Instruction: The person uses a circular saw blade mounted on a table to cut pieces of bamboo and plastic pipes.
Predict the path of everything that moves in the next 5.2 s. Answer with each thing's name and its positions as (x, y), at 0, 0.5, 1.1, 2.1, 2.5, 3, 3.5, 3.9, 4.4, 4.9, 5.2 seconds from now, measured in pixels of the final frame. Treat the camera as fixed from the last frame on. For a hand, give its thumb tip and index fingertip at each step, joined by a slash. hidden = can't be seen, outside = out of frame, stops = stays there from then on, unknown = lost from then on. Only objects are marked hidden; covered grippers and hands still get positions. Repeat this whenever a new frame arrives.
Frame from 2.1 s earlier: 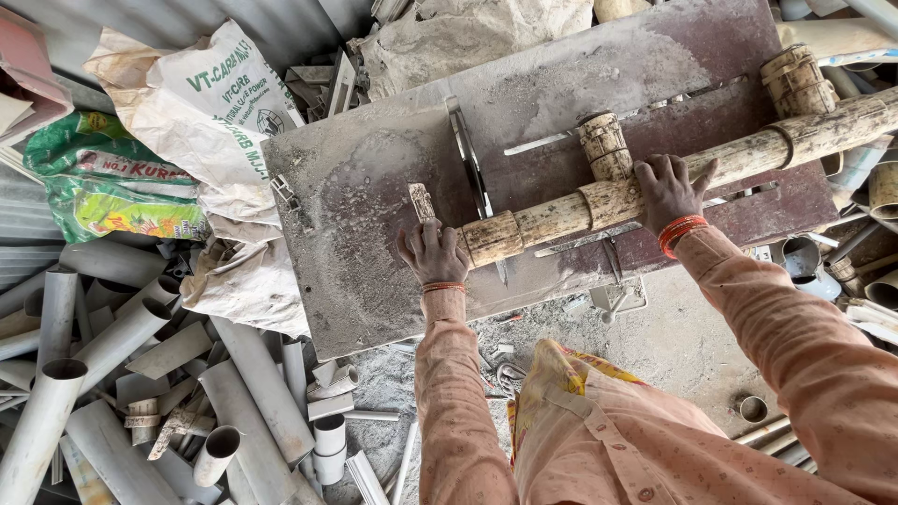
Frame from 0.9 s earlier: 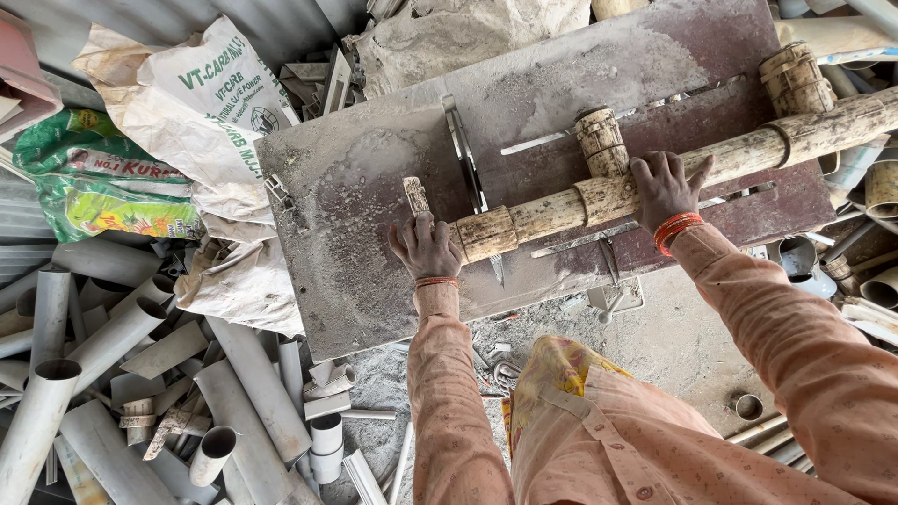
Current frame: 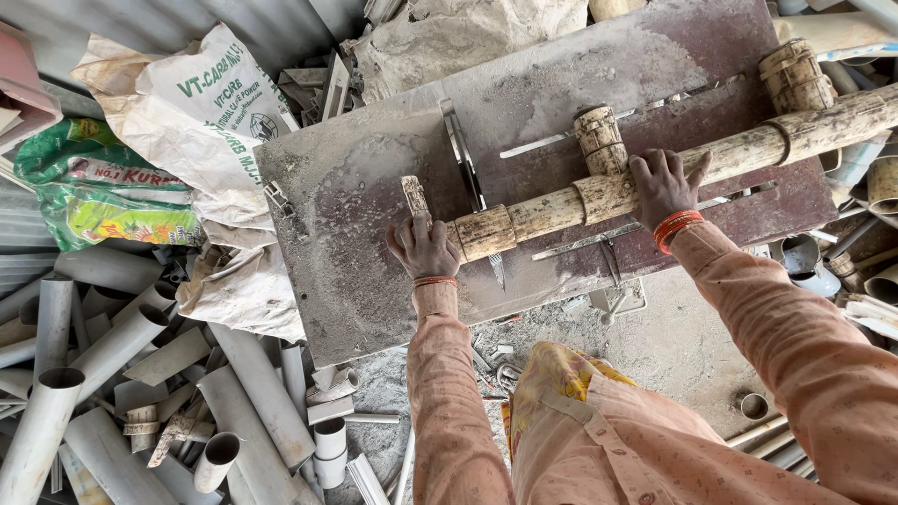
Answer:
long cream pipe with tee fittings: (654, 181) (652, 181) (654, 179) (654, 174) (651, 173) (651, 171) (653, 173) (656, 150) (649, 153) (655, 151) (655, 149)
left hand: (438, 230)/(442, 231) (440, 229)/(441, 228) (439, 224)/(440, 225) (436, 218)/(440, 217) (436, 218)/(438, 215) (435, 213)/(436, 213) (432, 214)/(434, 212) (443, 216)/(442, 217) (448, 205)/(447, 209) (445, 201)/(445, 205) (443, 198)/(445, 203)
right hand: (630, 204)/(631, 163) (635, 200)/(630, 161) (629, 206)/(632, 161) (627, 202)/(632, 154) (627, 197)/(631, 152) (634, 187)/(632, 153) (634, 182)/(633, 155) (611, 169)/(636, 135) (639, 141)/(641, 140) stops

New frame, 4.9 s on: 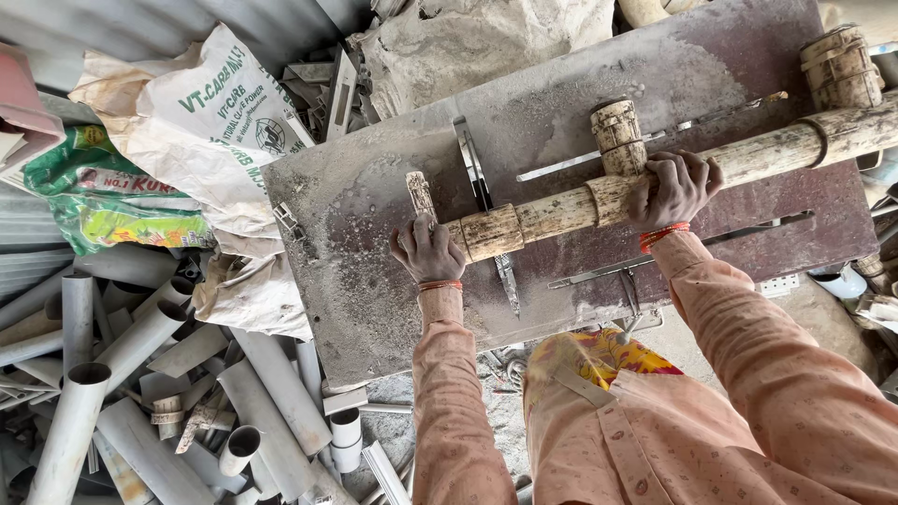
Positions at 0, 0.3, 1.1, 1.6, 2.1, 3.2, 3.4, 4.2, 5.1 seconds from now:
long cream pipe with tee fittings: (662, 187) (663, 185) (663, 183) (662, 182) (663, 176) (663, 227) (662, 228) (646, 212) (649, 204)
left hand: (445, 230)/(446, 234) (443, 228)/(445, 233) (442, 227)/(443, 224) (444, 220)/(444, 221) (442, 215)/(440, 209) (452, 294)/(420, 279) (447, 284)/(417, 269) (444, 257)/(418, 247) (442, 254)/(417, 245)
right hand: (650, 170)/(649, 166) (650, 171)/(651, 167) (645, 173)/(649, 167) (644, 174)/(649, 167) (645, 164)/(653, 160) (627, 197)/(676, 164) (627, 198)/(676, 166) (626, 183)/(681, 152) (624, 179)/(685, 148)

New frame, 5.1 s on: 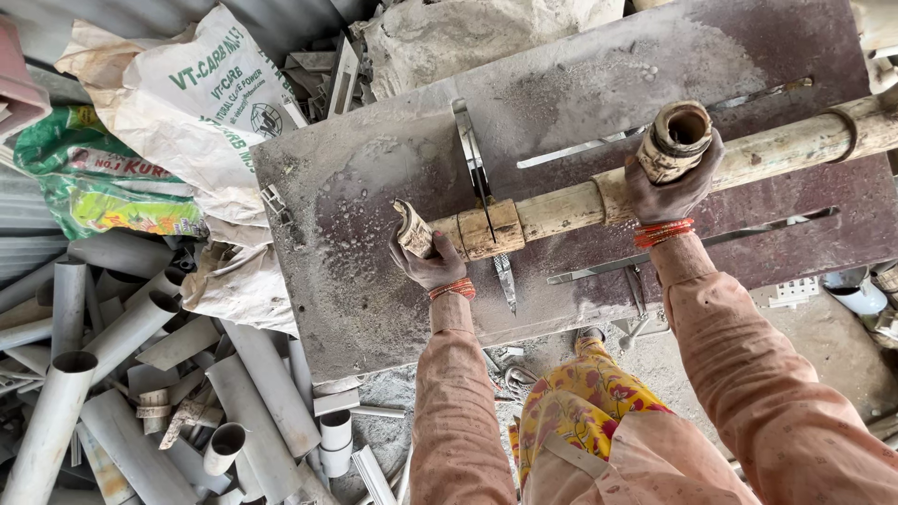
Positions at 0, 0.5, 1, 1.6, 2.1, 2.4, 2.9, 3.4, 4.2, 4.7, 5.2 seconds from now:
long cream pipe with tee fittings: (662, 180) (669, 189) (686, 232) (704, 238) (708, 227) (710, 220) (666, 227) (670, 225) (687, 221) (685, 216) (678, 210)
left hand: (435, 230)/(409, 220) (440, 246)/(411, 240) (462, 306)/(429, 297) (436, 355)/(451, 334) (461, 315)/(453, 305) (460, 312)/(450, 297) (456, 309)/(450, 293) (456, 304)/(449, 290) (455, 297)/(428, 283) (455, 292)/(427, 279) (457, 292)/(424, 277)
right hand: (636, 153)/(705, 119) (641, 176)/(716, 141) (647, 241)/(712, 211) (651, 293)/(698, 251) (641, 288)/(680, 255) (644, 278)/(683, 255) (635, 261)/(686, 254) (636, 253)/(685, 248) (634, 255)/(683, 245) (633, 249)/(684, 240) (626, 245)/(683, 241)

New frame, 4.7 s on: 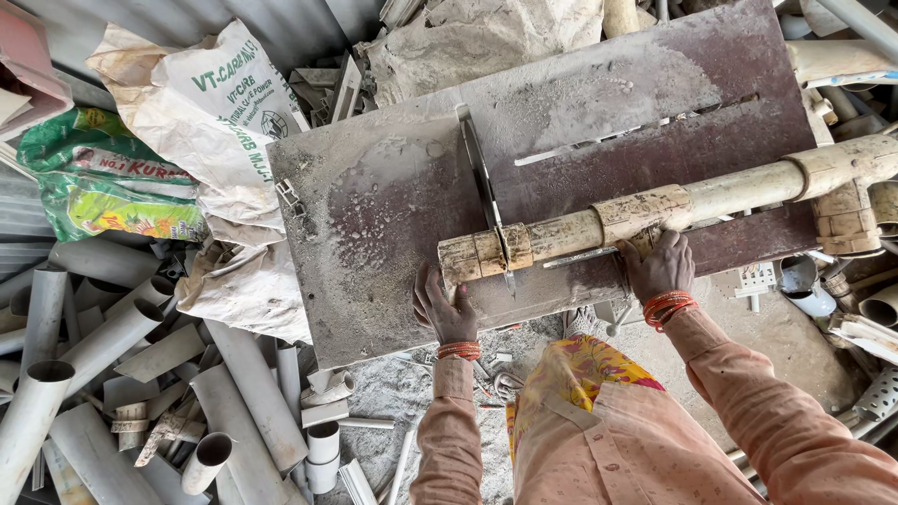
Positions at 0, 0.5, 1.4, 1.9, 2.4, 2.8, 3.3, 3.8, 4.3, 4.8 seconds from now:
long cream pipe with tee fittings: (668, 206) (661, 202) (656, 200) (655, 198) (661, 193) (705, 172) (701, 171) (644, 217) (595, 243) (617, 241)
short cream pipe elbow fitting: hidden hidden hidden hidden hidden (455, 227) (444, 276) (437, 384) outside (181, 385)
left hand: (462, 280)/(436, 268) (463, 282)/(433, 266) (461, 278)/(438, 265) (460, 277)/(438, 262) (459, 276)/(442, 263) (460, 252)/(431, 244) (446, 298)/(428, 286) (439, 415)/(423, 386) outside (423, 493)/(414, 482)
right hand: (622, 241)/(667, 234) (616, 239)/(666, 236) (618, 234)/(667, 227) (616, 231)/(663, 225) (616, 227)/(665, 217) (613, 197)/(668, 196) (607, 214)/(662, 194) (623, 262)/(666, 235) (621, 255)/(667, 230) (618, 273)/(658, 244)

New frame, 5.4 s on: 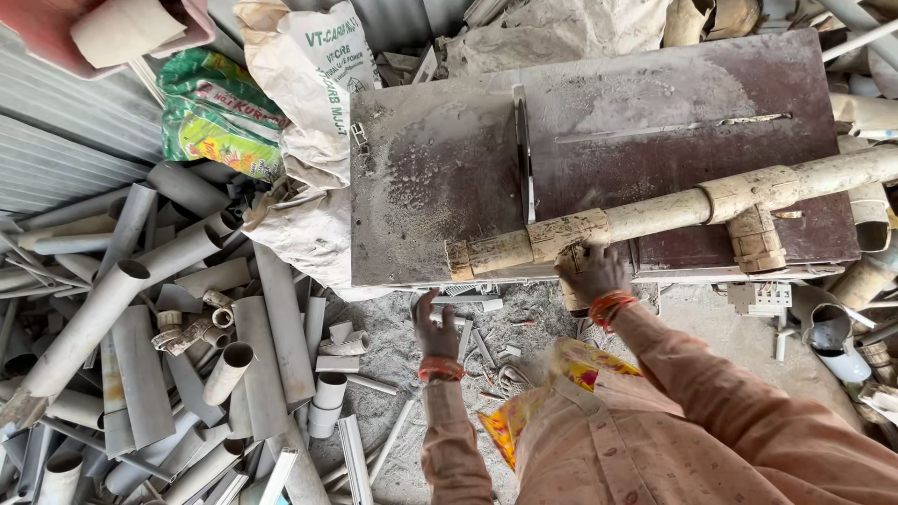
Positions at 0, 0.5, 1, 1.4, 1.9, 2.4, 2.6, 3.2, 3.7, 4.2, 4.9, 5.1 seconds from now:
long cream pipe with tee fittings: (673, 212) (676, 209) (651, 205) (684, 199) (686, 194) (661, 191) (650, 185) (642, 182) (645, 181) (646, 179) stops
left hand: (448, 306)/(433, 290) (477, 272)/(465, 235) (476, 213)/(474, 207) (484, 206)/(479, 205) (489, 194)/(486, 192) (494, 192)/(493, 193) (493, 189)/(493, 189) (495, 188)/(494, 185) (495, 186)/(492, 182) stops
right hand: (558, 268)/(590, 249) (636, 229)/(624, 201) (649, 239)/(645, 187) (641, 232)/(640, 186) (628, 230)/(627, 183) (633, 182)/(645, 181) (640, 175)/(650, 177) (641, 173)/(650, 176) stops

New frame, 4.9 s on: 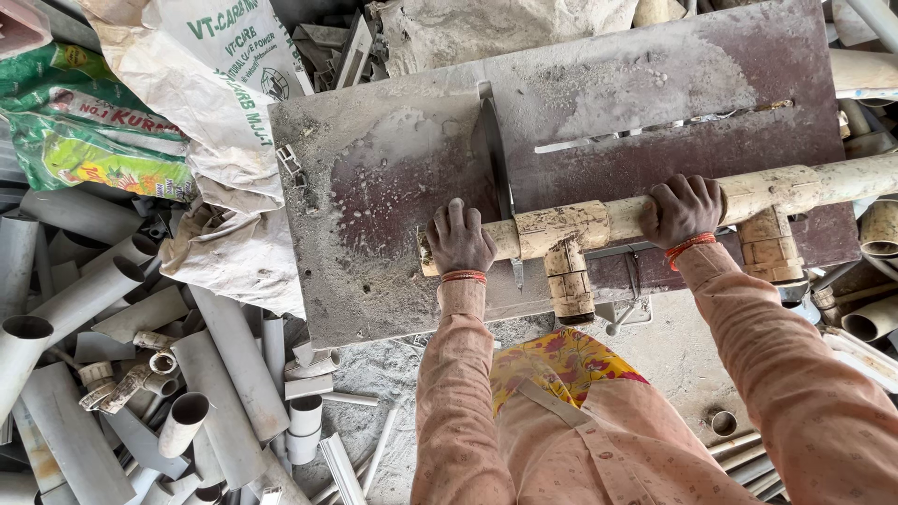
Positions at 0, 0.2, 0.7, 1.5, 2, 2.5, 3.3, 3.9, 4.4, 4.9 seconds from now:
long cream pipe with tee fittings: (659, 210) (660, 210) (657, 208) (655, 200) (655, 198) (654, 195) (654, 186) (661, 183) stops
left hand: (477, 223)/(471, 216) (477, 223)/(470, 215) (477, 219)/(469, 212) (474, 213)/(468, 206) (471, 210)/(467, 201) (474, 208)/(468, 200) (473, 199)/(468, 189) (470, 194)/(467, 183) stops
right hand: (651, 196)/(657, 199) (649, 195)/(657, 199) (648, 194)/(657, 199) (651, 182)/(660, 191) (653, 178)/(660, 186) (656, 174)/(661, 182) (658, 168)/(660, 172) (660, 166)/(663, 172) stops

